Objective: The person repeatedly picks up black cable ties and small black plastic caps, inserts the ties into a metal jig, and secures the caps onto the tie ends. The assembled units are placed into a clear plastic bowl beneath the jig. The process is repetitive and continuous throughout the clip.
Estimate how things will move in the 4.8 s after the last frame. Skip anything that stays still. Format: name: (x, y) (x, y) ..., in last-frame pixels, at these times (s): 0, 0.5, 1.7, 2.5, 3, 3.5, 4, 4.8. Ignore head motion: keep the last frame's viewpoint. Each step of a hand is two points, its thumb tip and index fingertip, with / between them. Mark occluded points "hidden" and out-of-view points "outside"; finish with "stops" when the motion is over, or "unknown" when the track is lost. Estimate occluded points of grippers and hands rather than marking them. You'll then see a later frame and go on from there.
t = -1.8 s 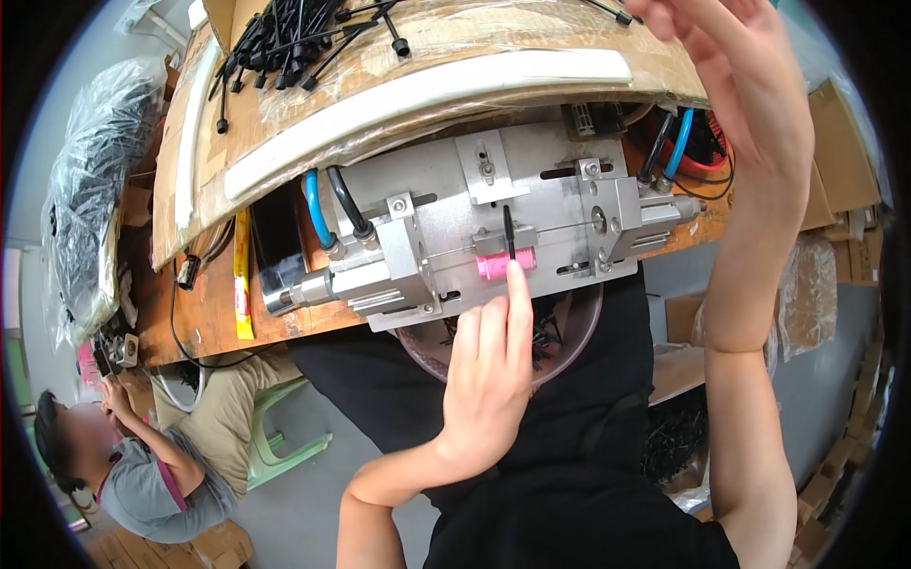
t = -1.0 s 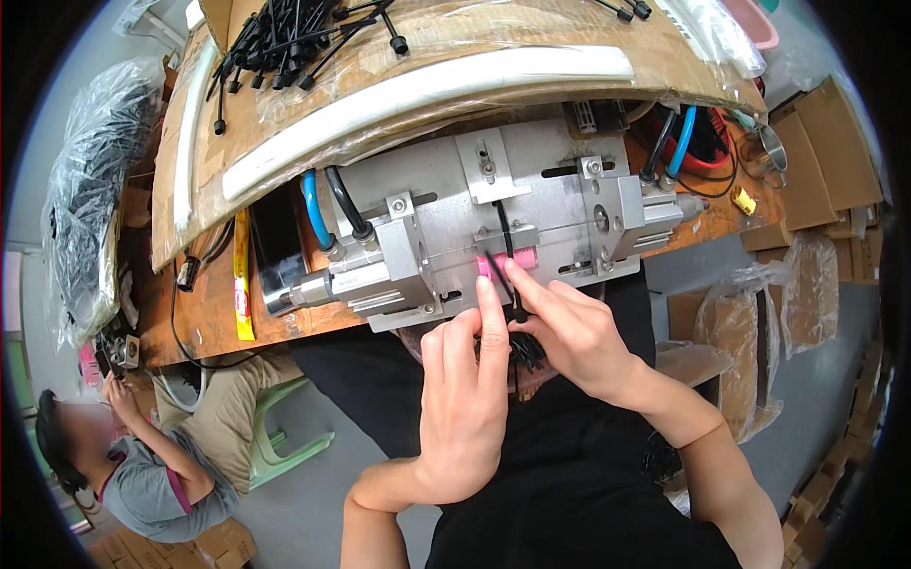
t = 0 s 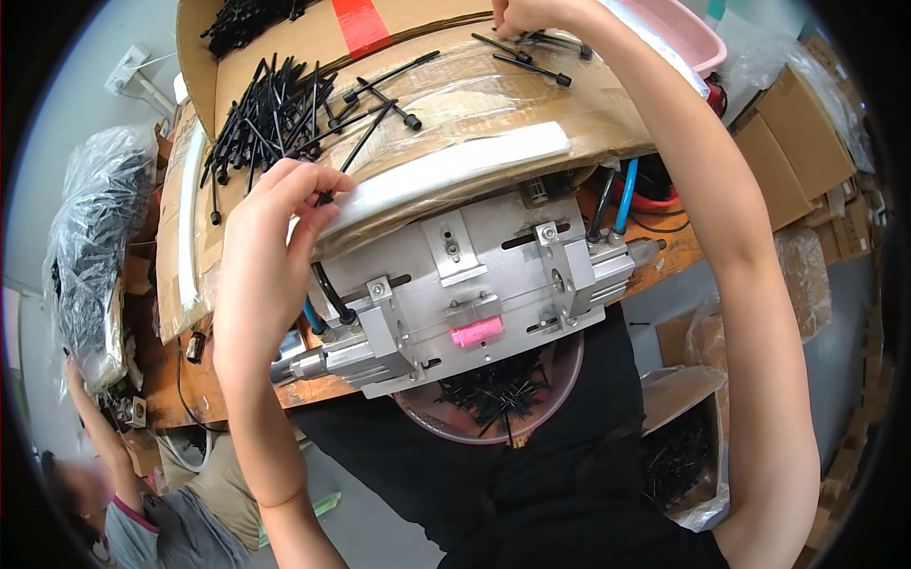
black cable tie: (360, 145) (374, 232) (485, 324) hidden hidden hidden hidden hidden
black cable tie: hidden hidden (398, 88) (663, 53) (570, 314) (487, 316) hidden hidden
black cable tie: hidden hidden hidden hidden hidden hidden (332, 138) (482, 296)
black cable tie: hidden hidden hidden hidden hidden hidden (364, 94) (616, 157)
left hand: (326, 212)/(337, 185) (387, 321)/(364, 236) (307, 130)/(308, 116) (474, 388)/(472, 328) (484, 388)/(479, 322) (459, 417)/(444, 354) (317, 144)/(325, 122) (485, 386)/(482, 317)
right hand: (510, 27)/(521, 15) (488, 23)/(496, 19) (422, 76)/(430, 73) (720, 84)/(666, 42) (564, 336)/(567, 294) (506, 378)/(485, 327) (381, 87)/(376, 80) (616, 254)/(611, 214)

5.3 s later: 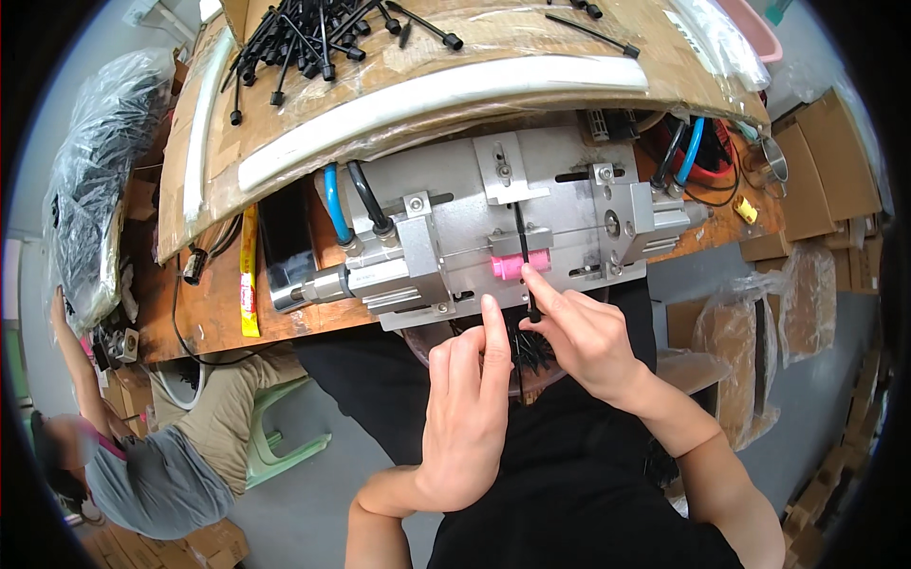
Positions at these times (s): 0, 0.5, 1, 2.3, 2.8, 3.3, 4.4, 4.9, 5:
pile of black cable ties: (299, 31) (299, 31) (299, 31) (299, 31) (299, 31) (299, 31) (298, 25) outside outside
black cable tie: (594, 36) (594, 36) hidden (566, 277) (565, 309) (541, 279) hidden hidden hidden
small black plastic cap: hidden hidden (693, 20) (600, 219) (595, 259) (545, 235) hidden hidden hidden
left hand: (488, 376)/(494, 297) (477, 336)/(492, 255) (651, 69)/(616, 40) (521, 358)/(558, 306) (525, 389)/(557, 335) (524, 369)/(538, 303) (250, 27)/(250, 12) outside outside
right hand: (532, 324)/(527, 265) (408, 20)/(397, 19) (704, 10)/outside (595, 176)/(587, 178) (591, 226)/(593, 219) (576, 238)/(560, 215) (310, 69)/(316, 20) (488, 0)/outside outside

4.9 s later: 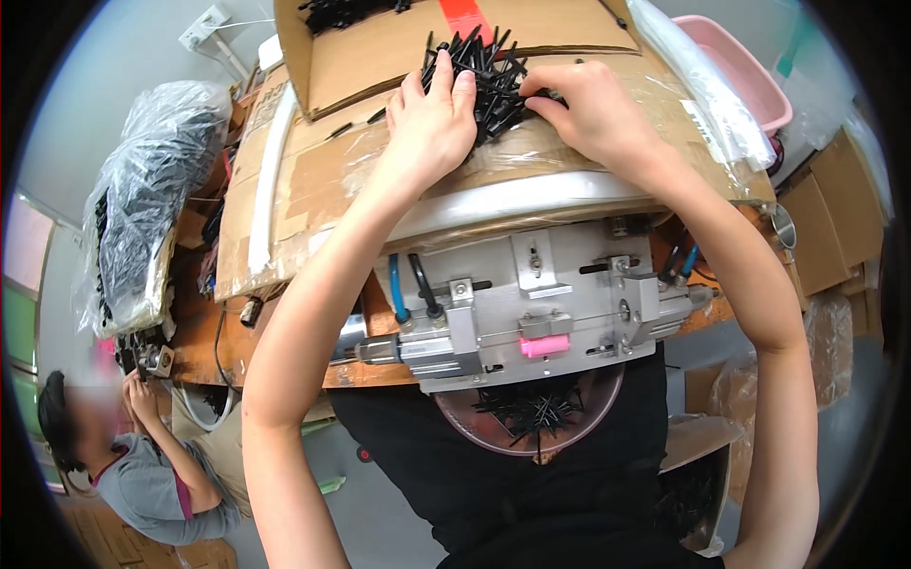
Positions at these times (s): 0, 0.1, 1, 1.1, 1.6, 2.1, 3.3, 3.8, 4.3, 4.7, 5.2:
pile of black cable ties: (484, 83) (502, 79) (470, 119) stops
black cable tie: hidden hidden (352, 150) (311, 181) (349, 224) (589, 346) (544, 323) (547, 367) hidden hidden hidden
small black plastic cap: hidden hidden hidden hidden hidden (607, 320) (541, 299) hidden hidden hidden hidden
black cable tie: hidden hidden hidden hidden (516, 160) (516, 160) (516, 160) (516, 160) (454, 181) (540, 326) (540, 318)
black cable tie: hidden hidden hidden hidden hidden (616, 110) (616, 110) (616, 110) (631, 101) (705, 187) (625, 353)
left hand: (464, 75)/(435, 54) (477, 68)/(448, 49) (386, 197)/(362, 166) (343, 221)/(327, 201) (390, 278)/(366, 253) (545, 403)/(580, 367) (534, 395)/(548, 334) (525, 333)/(547, 276) (432, 200)/(469, 167) (541, 404)/(545, 352) (540, 396)/(542, 339)
right hand: (529, 100)/(526, 93) (553, 98)/(553, 91) (370, 170)/(375, 181) (342, 164)/(354, 167) (355, 79)/(363, 79) (614, 298)/(598, 298) (630, 334)/(622, 323) (652, 231)/(659, 221) (624, 100)/(611, 90) (754, 230)/(726, 185) (607, 368)/(625, 321)

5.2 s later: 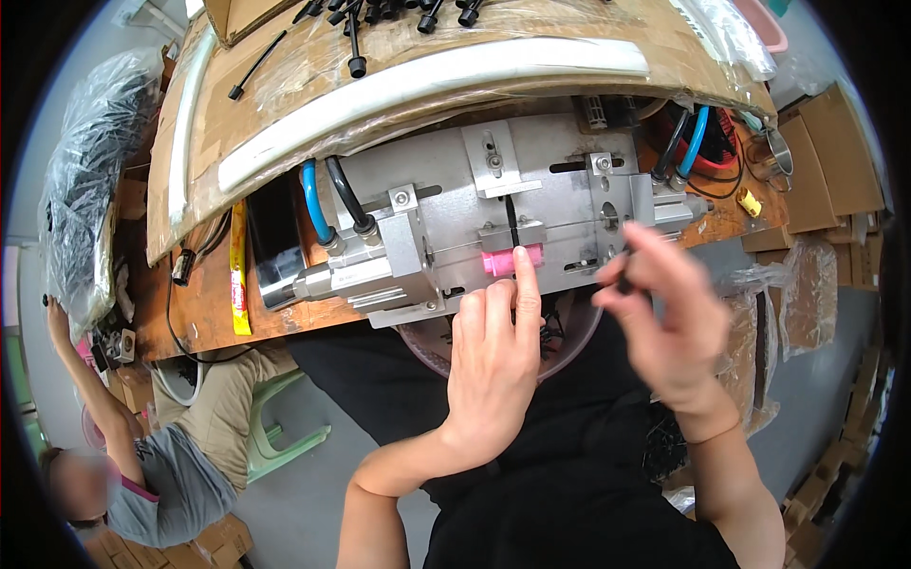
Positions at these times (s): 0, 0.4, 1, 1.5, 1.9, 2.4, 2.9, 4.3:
black cable tie: (626, 267) (523, 245) hidden hidden hidden hidden hidden hidden
black cable tie: hidden hidden (390, 13) (376, 67) (513, 223) (508, 226) hidden hidden
black cable tie: hidden hidden (568, 10) (584, 19) (598, 28) stops
black cable tie: hidden hidden hidden (459, 25) (481, 87) (505, 170) (523, 245) hidden
left hand: (518, 323)/(515, 252) (499, 365)/(487, 291) (397, 28)/(398, 9) (342, 165)/(375, 84) (512, 324)/(522, 255) (508, 326)/(513, 250) (477, 365)/(469, 289) (314, 27)/outside
right hand: (600, 288)/(624, 226) (530, 320)/(523, 257) (616, 4)/outside (481, 19)/(471, 7) unknown

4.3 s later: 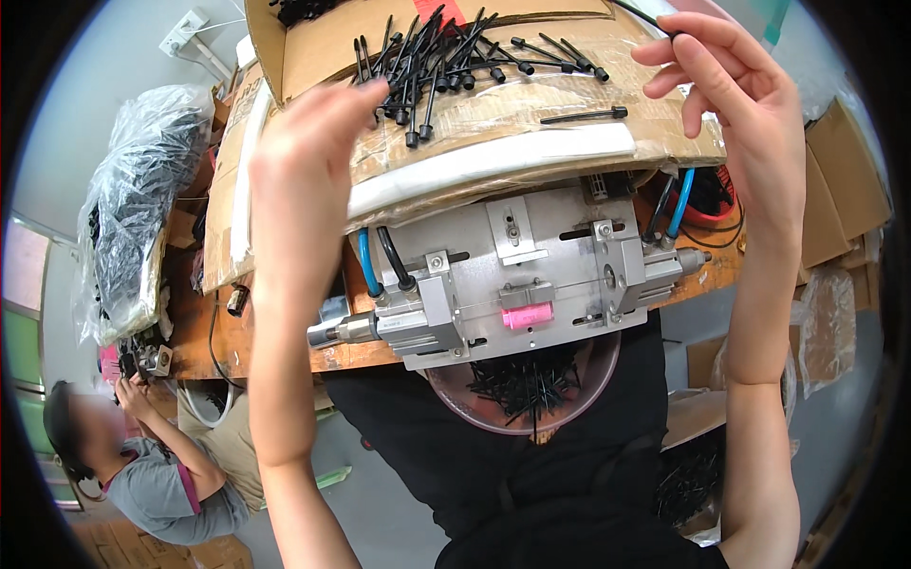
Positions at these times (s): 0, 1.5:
black cable tie: (641, 16) (687, 194)
left hand: (362, 125)/(376, 89) (533, 360)/(534, 307)
right hand: (677, 43)/(657, 26) (690, 288)/(690, 236)

